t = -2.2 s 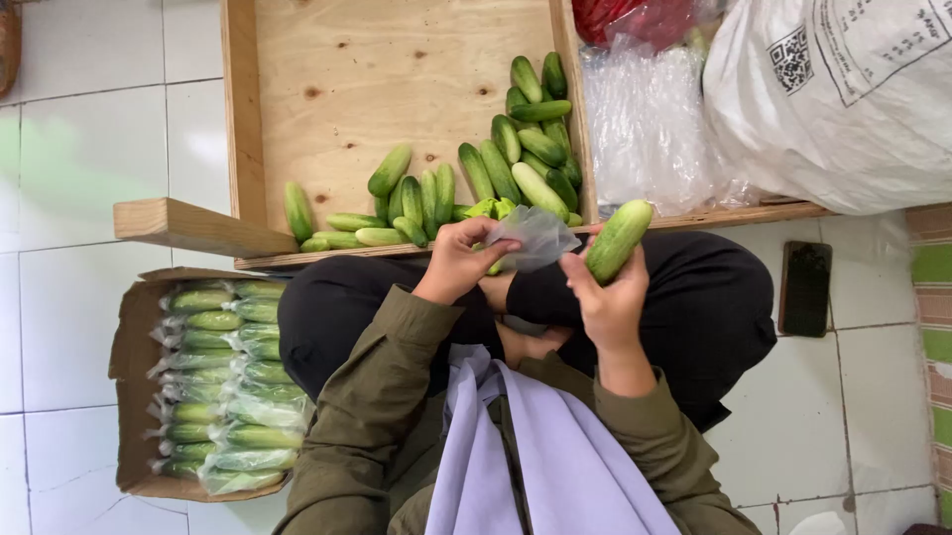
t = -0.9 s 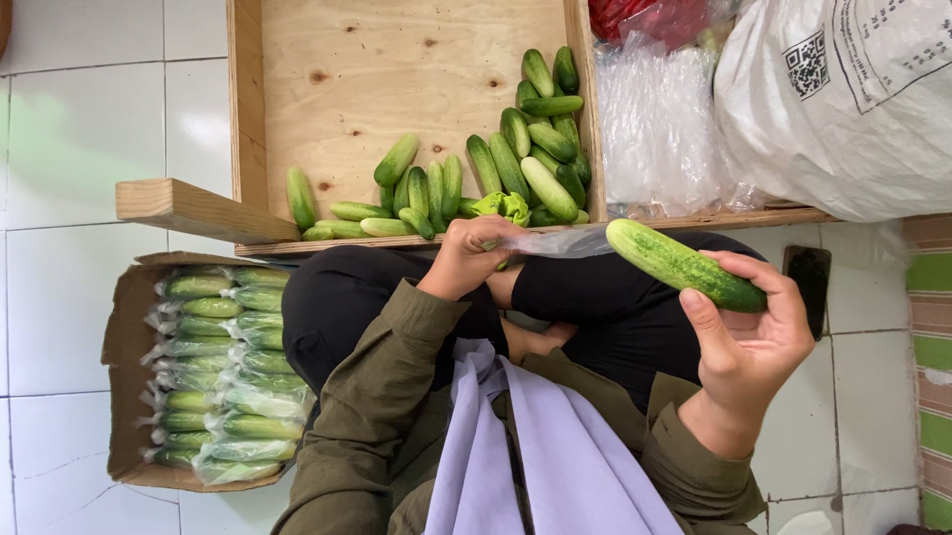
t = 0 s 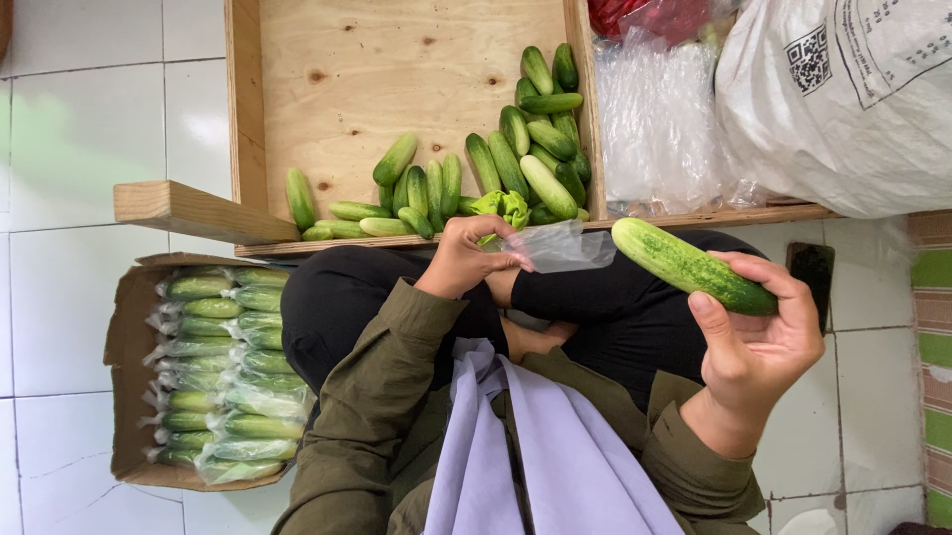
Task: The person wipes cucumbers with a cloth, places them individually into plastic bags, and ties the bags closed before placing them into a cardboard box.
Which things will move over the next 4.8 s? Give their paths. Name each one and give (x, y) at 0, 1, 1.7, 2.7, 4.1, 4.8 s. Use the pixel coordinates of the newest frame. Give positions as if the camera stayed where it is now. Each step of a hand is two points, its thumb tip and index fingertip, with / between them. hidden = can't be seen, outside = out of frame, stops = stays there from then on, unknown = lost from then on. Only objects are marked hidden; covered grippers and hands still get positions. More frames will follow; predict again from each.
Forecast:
large green cucumber: (693, 267) (598, 276) (515, 252) (472, 228) (474, 233) (468, 213)
clear plastic bag: (559, 247) (554, 271) (525, 271) (481, 173) (491, 177) (450, 159)
left hand: (533, 262)/(523, 257) (534, 264)/(541, 248) (541, 279)/(535, 255) (499, 223)/(503, 215) (498, 220)/(500, 187) (435, 195)/(482, 186)
right hand: (697, 289)/(739, 269) (602, 290)/(621, 260) (536, 263)/(542, 261) (523, 261)/(525, 257) (533, 235)/(532, 222) (466, 250)/(465, 226)

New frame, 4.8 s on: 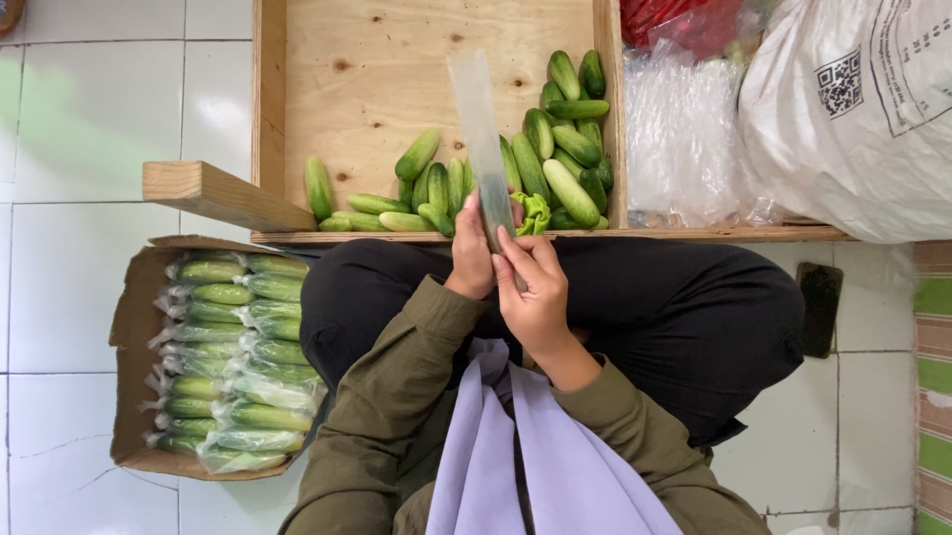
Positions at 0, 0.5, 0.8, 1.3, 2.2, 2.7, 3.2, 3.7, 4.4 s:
large green cucumber: (498, 215) (512, 207) (517, 223) (499, 248) (497, 323) (522, 306) (547, 289) (571, 273) (541, 226)
clear plastic bag: (485, 160) (494, 158) (490, 184) (483, 216) (550, 294) (567, 306) (584, 290) (568, 268) (538, 224)
left hand: (465, 195)/(511, 189) (511, 200)/(508, 176) (514, 207)/(496, 189) (500, 203)/(505, 199) (575, 301)/(543, 315) (564, 313)/(534, 326) (576, 300)/(583, 291) (547, 229)/(547, 220) (522, 199)/(516, 210)
right hand: (497, 252)/(499, 228) (520, 239)/(546, 219) (505, 248)/(538, 216) (514, 272)/(510, 248) (611, 270)/(606, 262) (568, 315)/(578, 256) (609, 298)/(586, 278) (533, 246)/(533, 235) (499, 222)/(498, 219)

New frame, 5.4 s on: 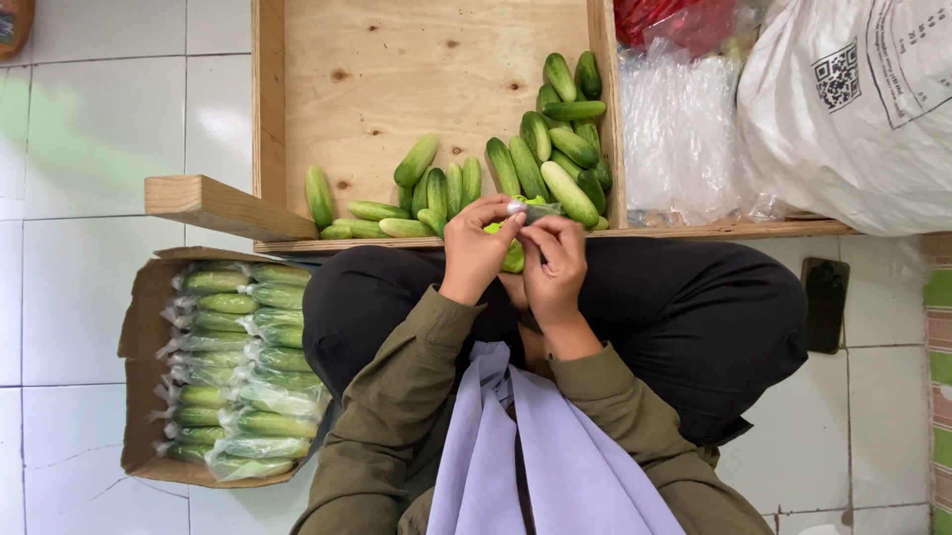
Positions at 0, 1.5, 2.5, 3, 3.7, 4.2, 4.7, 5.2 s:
large green cucumber: (541, 215) (543, 276) (542, 289) (543, 290) (535, 283) (528, 287) (532, 289) (540, 292)
clear plastic bag: (534, 213) (545, 263) (538, 287) (537, 288) (532, 280) (525, 286) (529, 288) (537, 291)
left hand: (522, 216)/(519, 209) (552, 253)/(548, 241) (546, 239)/(551, 229) (551, 239)/(554, 229) (547, 237)/(548, 227) (550, 241)/(547, 236) (552, 244)/(553, 232) (563, 255)/(567, 235)
right hand: (524, 228)/(522, 230) (548, 245)/(547, 228) (550, 249)/(552, 246) (552, 243)/(559, 246) (550, 237)/(556, 245) (548, 246)/(552, 251) (560, 239)/(558, 230) (574, 235)/(572, 240)

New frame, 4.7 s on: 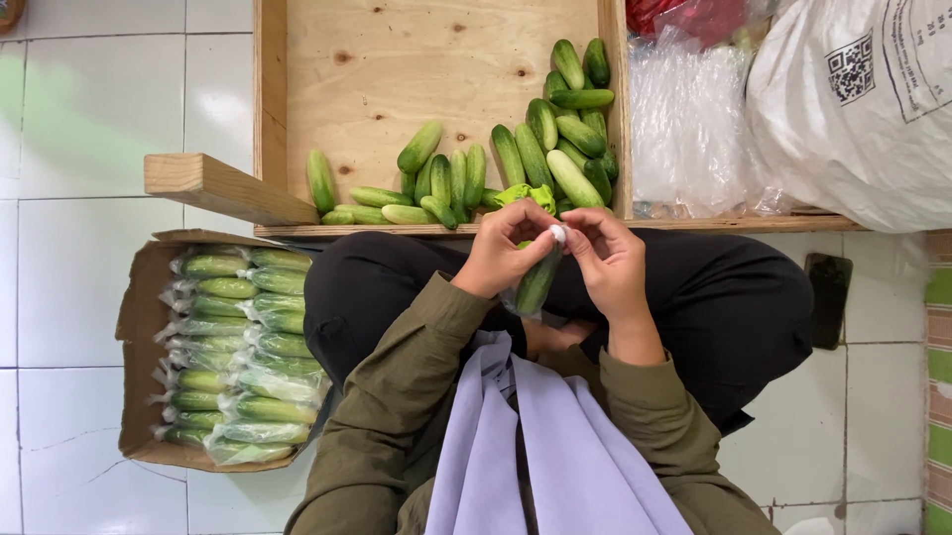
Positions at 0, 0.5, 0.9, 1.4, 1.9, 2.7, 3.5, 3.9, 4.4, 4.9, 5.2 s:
large green cucumber: (537, 278) (545, 281) (545, 285) (530, 257) (488, 315) (301, 332) (269, 280) (269, 290) (229, 301) hidden hidden
clear plastic bag: (534, 276) (542, 280) (545, 282) (528, 254) (487, 314) (296, 327) (265, 280) (266, 289) (224, 300) hidden hidden
lime green cloth: (525, 198) (525, 198) (525, 198) (525, 198) (525, 198) (525, 198) (525, 198) (525, 198) (525, 198) (517, 208) (514, 218)
left hand: (559, 233)/(559, 220) (570, 243)/(574, 224) (587, 242)/(589, 214) (519, 194)/(511, 182) (481, 255)/(469, 239) (234, 320)/(218, 304) (305, 318)/(275, 309) (308, 320)/(265, 309) (310, 322)/(272, 308) (307, 289)/(289, 279) (426, 203)/(416, 184)
right hand: (567, 228)/(565, 218) (581, 224)/(579, 228) (599, 220)/(599, 224) (545, 255)/(531, 230) (510, 320)/(469, 293) (312, 359)/(297, 323) (290, 292)/(282, 263) (302, 293)/(306, 283) (242, 316)/(235, 292) (485, 246)/(492, 212) (504, 255)/(514, 207)

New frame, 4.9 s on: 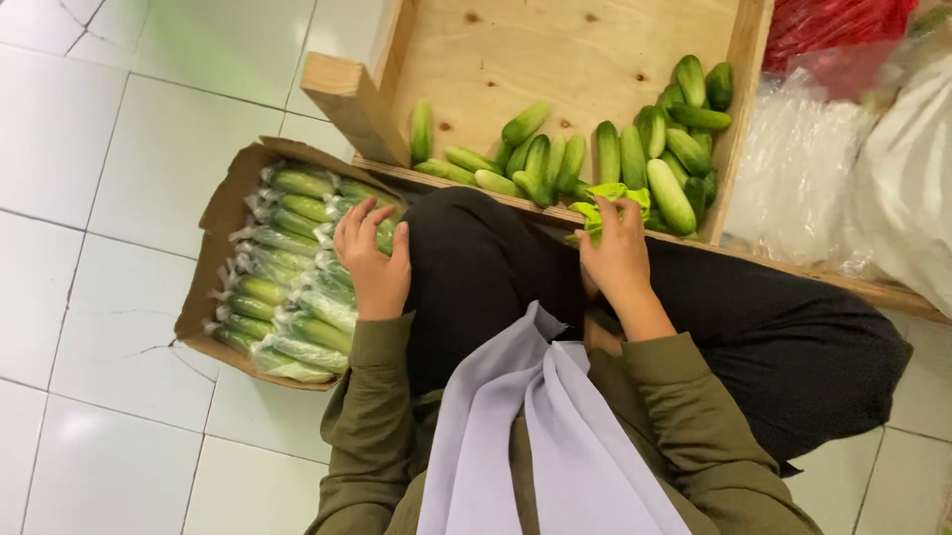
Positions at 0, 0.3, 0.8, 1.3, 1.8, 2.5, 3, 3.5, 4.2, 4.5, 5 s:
lime green cloth: (610, 207) (600, 216) (585, 219) (591, 216) (599, 239) (636, 254) (667, 255) (679, 257) (671, 256) (645, 250) (657, 242)
small green cucumber: (533, 189) (542, 183) (559, 171) (580, 158) (625, 183) (620, 267) (637, 247) (657, 223) (640, 210) (639, 197) (651, 215)
left hand: (404, 225)/(392, 211) (549, 172)/(548, 150) (532, 196)/(530, 203) (598, 173)/(587, 148) (618, 168)/(643, 177) (630, 234)/(653, 219) (664, 226)/(685, 206) (663, 230)/(676, 199) (651, 206)/(648, 176) (642, 198)/(639, 169) (641, 203)/(640, 190)
right hand: (581, 232)/(598, 200) (591, 246)/(616, 202) (595, 242)/(610, 216) (631, 227)/(634, 223) (666, 245)/(640, 222) (671, 204)/(653, 213) (688, 211)/(682, 218) (716, 218)/(692, 226) (700, 215)/(682, 190) (698, 209)/(665, 187) (709, 205)/(703, 205)

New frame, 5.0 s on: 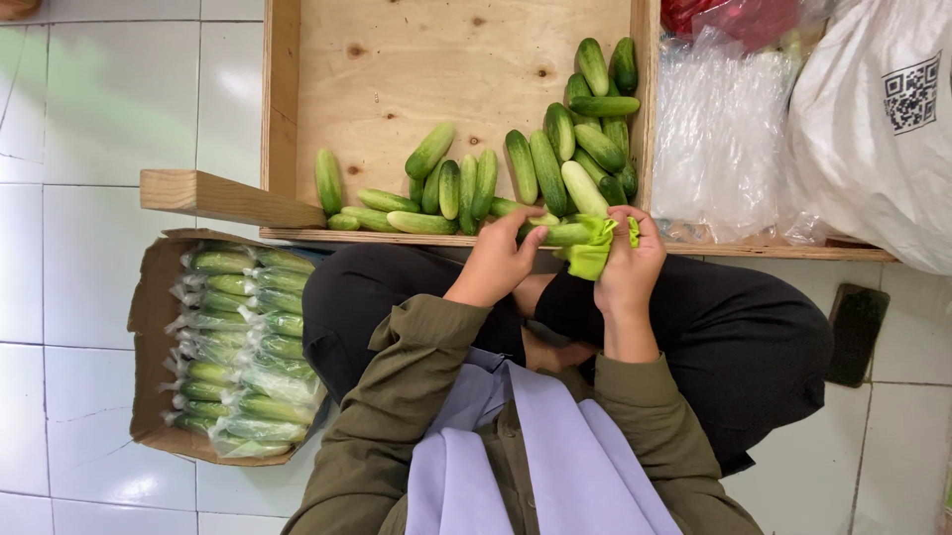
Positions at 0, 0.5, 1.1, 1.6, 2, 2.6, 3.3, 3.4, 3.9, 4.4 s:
lime green cloth: (593, 244) (535, 231) (582, 236) (552, 235) (593, 235) (523, 269) (517, 266) (531, 262) (516, 268) (554, 252)
small green cucumber: (562, 233) (561, 210) (565, 216) (568, 220) (559, 248) (538, 220) (532, 218) (548, 220) (530, 215) (568, 227)
left hand: (546, 225)/(546, 209) (532, 244)/(536, 225) (569, 269)/(569, 246) (533, 228)/(551, 230) (573, 240)/(571, 255) (528, 223)/(546, 216) (515, 208)/(523, 200) (533, 217)/(541, 210) (520, 206)/(519, 188) (568, 240)/(566, 239)
right hand: (620, 211)/(616, 210) (550, 245)/(587, 200) (614, 209)/(603, 223) (554, 240)/(609, 200) (612, 226)/(604, 231) (529, 264)/(551, 209) (531, 252)/(559, 204) (544, 244)/(577, 199) (525, 261)/(549, 215) (580, 243)/(591, 200)

